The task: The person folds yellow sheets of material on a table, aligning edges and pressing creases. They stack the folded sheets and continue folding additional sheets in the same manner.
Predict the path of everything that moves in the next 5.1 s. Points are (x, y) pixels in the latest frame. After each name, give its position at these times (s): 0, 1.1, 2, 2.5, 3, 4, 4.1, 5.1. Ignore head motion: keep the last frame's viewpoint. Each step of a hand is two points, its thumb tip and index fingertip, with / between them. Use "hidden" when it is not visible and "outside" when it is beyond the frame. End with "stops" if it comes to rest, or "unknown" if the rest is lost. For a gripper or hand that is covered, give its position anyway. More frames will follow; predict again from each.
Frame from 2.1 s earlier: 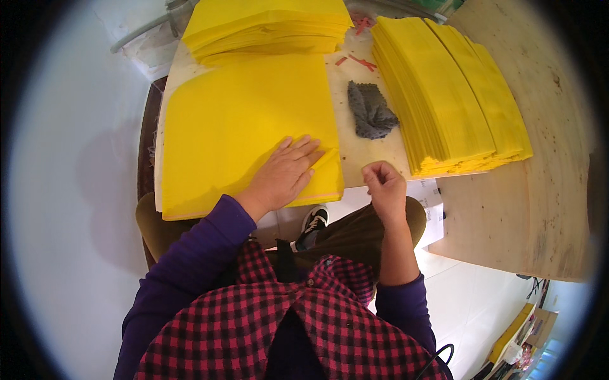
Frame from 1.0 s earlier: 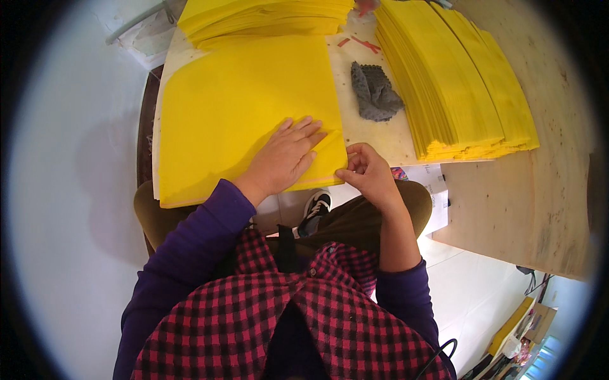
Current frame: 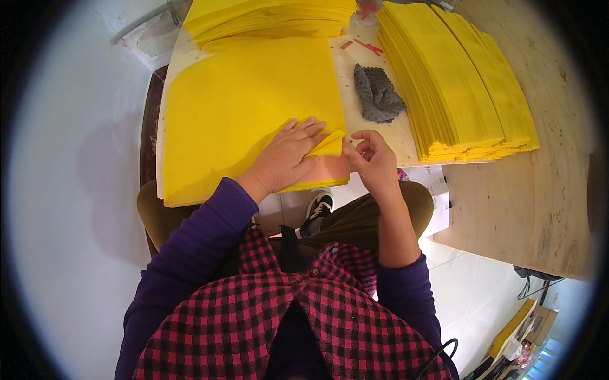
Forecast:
left hand: (314, 160)/(324, 130) (319, 158)/(324, 129) (314, 153)/(323, 128) (315, 154)/(322, 129) (317, 162)/(326, 135) (303, 162)/(318, 135) (302, 167)/(316, 139) (264, 167)/(279, 150)
right hand: (343, 152)/(354, 138) (339, 158)/(344, 141) (352, 162)/(353, 160) (339, 172)/(343, 164) (340, 158)/(345, 153) (342, 147)/(338, 135) (343, 150)/(339, 138) (354, 144)/(355, 139)

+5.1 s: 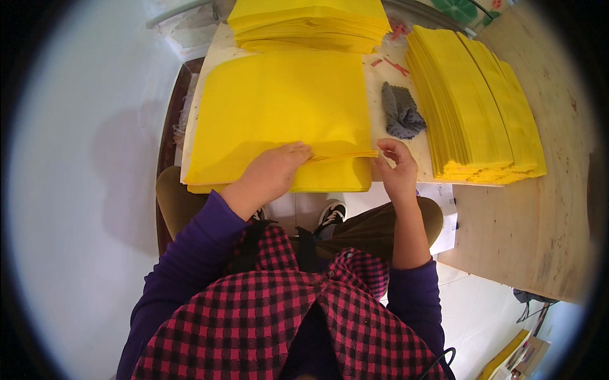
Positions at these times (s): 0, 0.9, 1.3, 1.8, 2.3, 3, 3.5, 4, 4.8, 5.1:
left hand: (291, 166)/(307, 152) (294, 161)/(307, 149) (297, 159)/(307, 149) (298, 159)/(307, 149) stops
right hand: (377, 155)/(378, 151) (401, 125)/(402, 126) (370, 182)/(372, 175) (367, 170)/(373, 169) (370, 151)/(373, 150) (365, 175)/(371, 172) (369, 164)/(377, 166) (370, 164)/(372, 164) (369, 168)/(379, 135) (358, 169)/(355, 144)

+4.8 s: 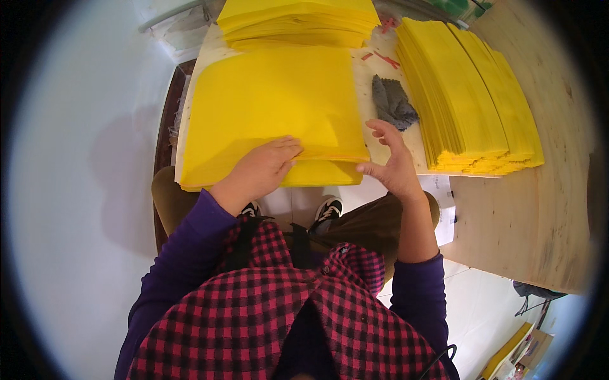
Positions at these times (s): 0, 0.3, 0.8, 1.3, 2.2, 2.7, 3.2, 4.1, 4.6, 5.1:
bunch of yellow sheets: (274, 109) (274, 113) (263, 115) (264, 116) (265, 108) (264, 109) (263, 110) (263, 111) (261, 109) (266, 107)
left hand: (289, 162)/(299, 148) (292, 165)/(301, 148) (257, 171)/(274, 148) (189, 178)/(200, 159) (197, 150)/(195, 146) (194, 148)/(202, 144) (200, 153)/(202, 144) (203, 155)/(203, 141) (197, 151)/(199, 138) (268, 142)/(260, 114)
right hand: (360, 161)/(369, 127) (350, 163)/(346, 138) (351, 159)/(344, 147) (356, 162)/(348, 153) (355, 137)/(356, 135) (355, 139)/(355, 139) (349, 143)/(351, 139) (335, 150)/(342, 141) (317, 148)/(323, 141) (313, 136)/(317, 131)

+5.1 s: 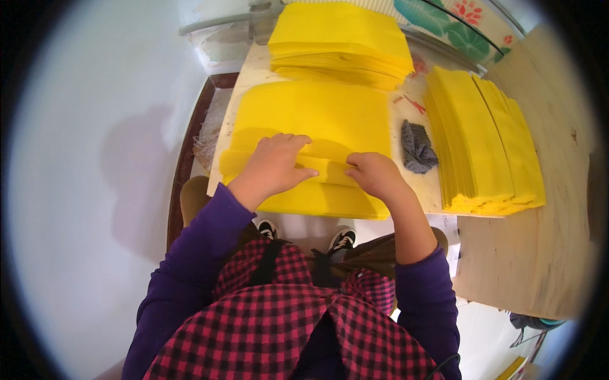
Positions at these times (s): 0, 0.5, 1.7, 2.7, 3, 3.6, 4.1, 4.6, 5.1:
left hand: (309, 171)/(304, 144) (313, 178)/(305, 168) (310, 181)/(304, 169) (309, 184)/(302, 167) (309, 185)/(302, 168) (311, 186)/(306, 168) (324, 176)/(303, 171) (310, 184)/(306, 171) (309, 183)/(308, 170)
right hand: (349, 171)/(351, 167) (375, 153)/(377, 152) (375, 184)/(386, 163) (376, 190)/(383, 173) (373, 194)/(381, 175) (360, 191)/(364, 173) (357, 198)/(361, 188) (362, 228)/(371, 211) (380, 197)/(391, 170)

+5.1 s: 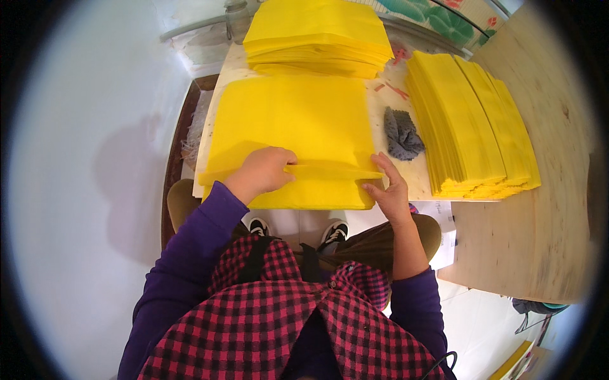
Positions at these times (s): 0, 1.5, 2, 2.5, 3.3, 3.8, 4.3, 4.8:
bunch of yellow sheets: (292, 131) (282, 142) (284, 141) (285, 129) (288, 125) (285, 119) (287, 127) (287, 128)
left hand: (291, 177)/(290, 165) (222, 181)/(213, 152) (220, 177)/(215, 152) (212, 168)/(216, 160) (215, 154)/(218, 154) (210, 149)/(213, 147) (212, 158)/(214, 160) (211, 153)/(214, 157)
right hand: (365, 186)/(374, 159) (365, 185)/(380, 151) (365, 185)/(375, 157) (371, 169)/(370, 161) (373, 152)/(371, 147) (377, 142)/(377, 137) (373, 156)/(372, 152) (373, 156)/(372, 159)

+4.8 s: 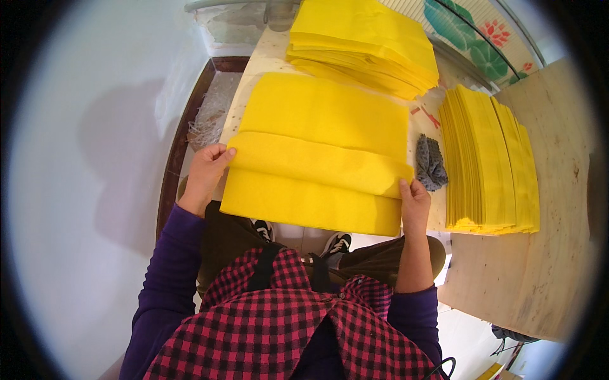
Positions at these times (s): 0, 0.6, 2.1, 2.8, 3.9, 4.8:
left hand: (234, 150)/(236, 154) (235, 144)/(236, 147) (237, 135)/(237, 142) (236, 140)/(233, 143) (237, 140)/(232, 141) (322, 168)/(327, 145)
right hand: (400, 181)/(398, 183) (399, 181)/(398, 182) (398, 182)/(403, 174) (395, 183)/(403, 174) (274, 156)/(299, 125) (364, 169)/(392, 150)

